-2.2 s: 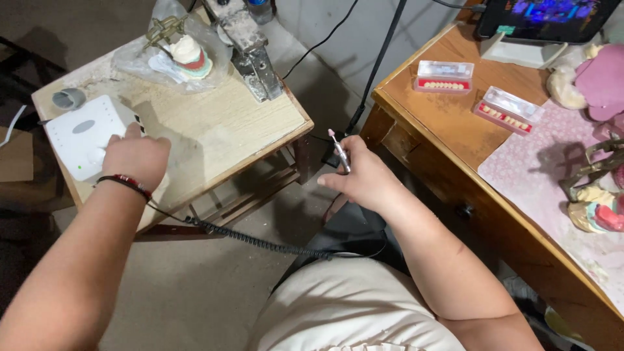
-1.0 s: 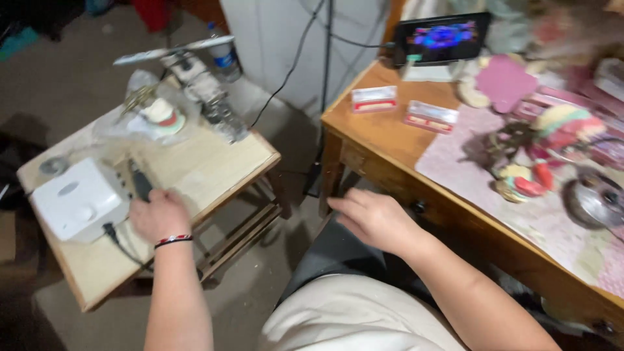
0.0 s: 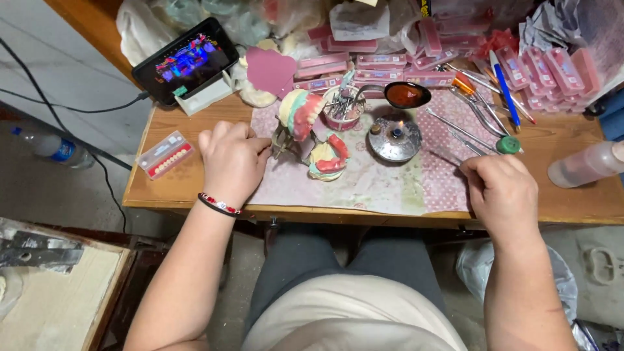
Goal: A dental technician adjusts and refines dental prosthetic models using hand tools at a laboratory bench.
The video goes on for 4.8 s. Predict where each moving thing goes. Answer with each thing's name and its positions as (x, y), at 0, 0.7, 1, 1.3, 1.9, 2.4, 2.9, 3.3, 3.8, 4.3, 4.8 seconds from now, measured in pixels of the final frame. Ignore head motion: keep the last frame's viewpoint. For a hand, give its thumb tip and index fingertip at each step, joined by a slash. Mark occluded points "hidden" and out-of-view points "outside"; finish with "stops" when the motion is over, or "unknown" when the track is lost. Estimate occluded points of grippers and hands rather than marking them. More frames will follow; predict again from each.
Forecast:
small artificial tooth: hidden hidden (319, 196) (334, 198) hidden hidden hidden hidden hidden hidden hidden
left hand: (268, 147)/(270, 145) (263, 148)/(260, 146) (316, 195)/(306, 185) (341, 208)/(317, 196) (323, 182)/(319, 191) (314, 180)/(307, 184) (313, 182)/(305, 185) (307, 189)/(300, 189) (262, 233)/(259, 234) (238, 260)/(235, 258) (261, 229)/(233, 199)
right hand: (476, 170)/(468, 174) (456, 166)/(454, 163) (400, 183)/(399, 181) (340, 208)/(334, 200) (350, 177)/(347, 178) (401, 168)/(379, 166) (389, 240)/(366, 222) (428, 228)/(406, 221) (438, 177)/(423, 185) (434, 176)/(420, 186) (432, 178)/(412, 189)

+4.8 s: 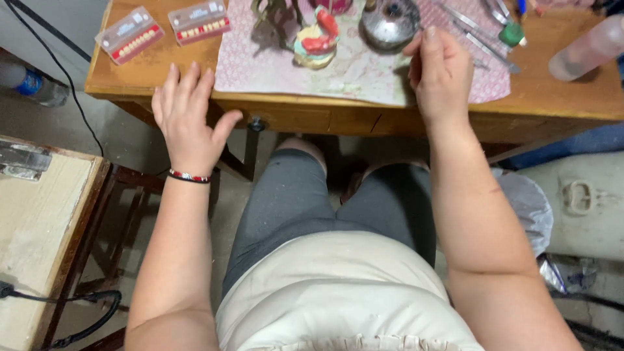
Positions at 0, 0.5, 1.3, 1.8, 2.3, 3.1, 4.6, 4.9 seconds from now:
right hand: (432, 31)/(408, 57) (433, 34)/(414, 61) (427, 37)/(410, 62) (424, 42)/(410, 65) (427, 40)/(412, 65) (426, 42)/(414, 67) (419, 42)/(412, 66) (418, 47)/(412, 67)

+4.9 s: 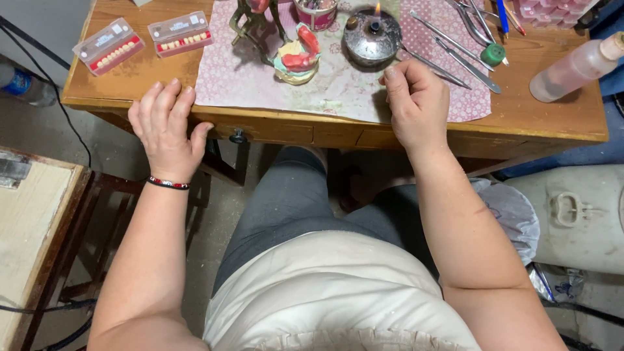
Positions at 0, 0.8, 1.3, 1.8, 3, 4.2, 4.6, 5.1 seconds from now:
left hand: (209, 119)/(190, 91) (210, 120)/(192, 89) (213, 119)/(192, 89) (214, 120)/(191, 93) (171, 246)/(170, 235) (246, 163)/(232, 126) (352, 166)/(370, 58) (130, 248)/(123, 241)
right hand: (390, 69)/(386, 87) (390, 69)/(386, 87) (390, 70)/(386, 89) (383, 86)/(386, 102) (399, 81)/(399, 92) (376, 111)/(367, 104) (556, 112)/(494, 34) (335, 163)/(324, 165)

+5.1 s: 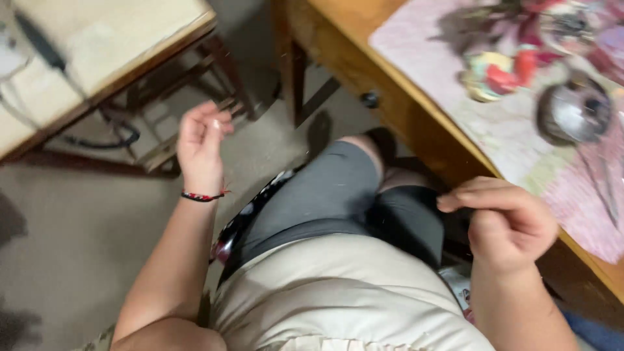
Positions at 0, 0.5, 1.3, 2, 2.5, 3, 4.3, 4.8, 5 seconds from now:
left hand: (215, 120)/(212, 109) (242, 221)/(236, 218) (148, 175)/(146, 177) (200, 200)/(190, 198) (195, 199)/(185, 197) (193, 193)/(184, 192) (195, 187)/(184, 185) (215, 114)/(206, 101) (234, 93)/(218, 65)
right hand: (477, 204)/(464, 198) (307, 115)/(310, 118) (269, 104)/(268, 107) (305, 138)/(307, 138) (296, 146)/(295, 142) (287, 147)/(294, 148) (279, 147)/(279, 143) (239, 120)/(229, 100) (264, 129)/(248, 96)

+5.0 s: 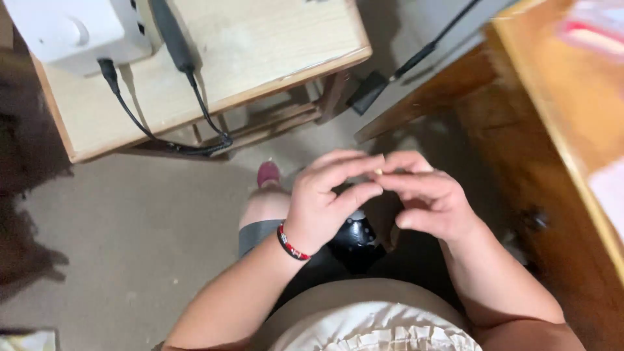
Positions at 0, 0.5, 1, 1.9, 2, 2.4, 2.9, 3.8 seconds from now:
small artificial tooth: (378, 173) outside hidden hidden hidden hidden hidden outside
left hand: (384, 188)/(379, 155) outside outside outside outside outside outside outside
right hand: (397, 227)/(383, 178) outside outside outside outside outside outside outside

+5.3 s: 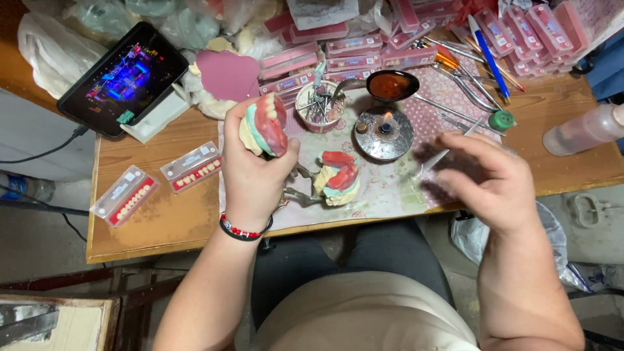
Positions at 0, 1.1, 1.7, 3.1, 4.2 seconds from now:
slim metal wax tool: (447, 151) (438, 143) (440, 141) (395, 206) (452, 150)
left hand: (295, 140)/(262, 106) (284, 147)/(248, 104) (284, 148)/(248, 106) (288, 151)/(250, 110) (293, 141)/(268, 94)
right hand: (437, 175)/(445, 140) (451, 142)/(429, 132) (454, 140)/(431, 132) (396, 209)/(376, 198) (378, 181)/(376, 174)

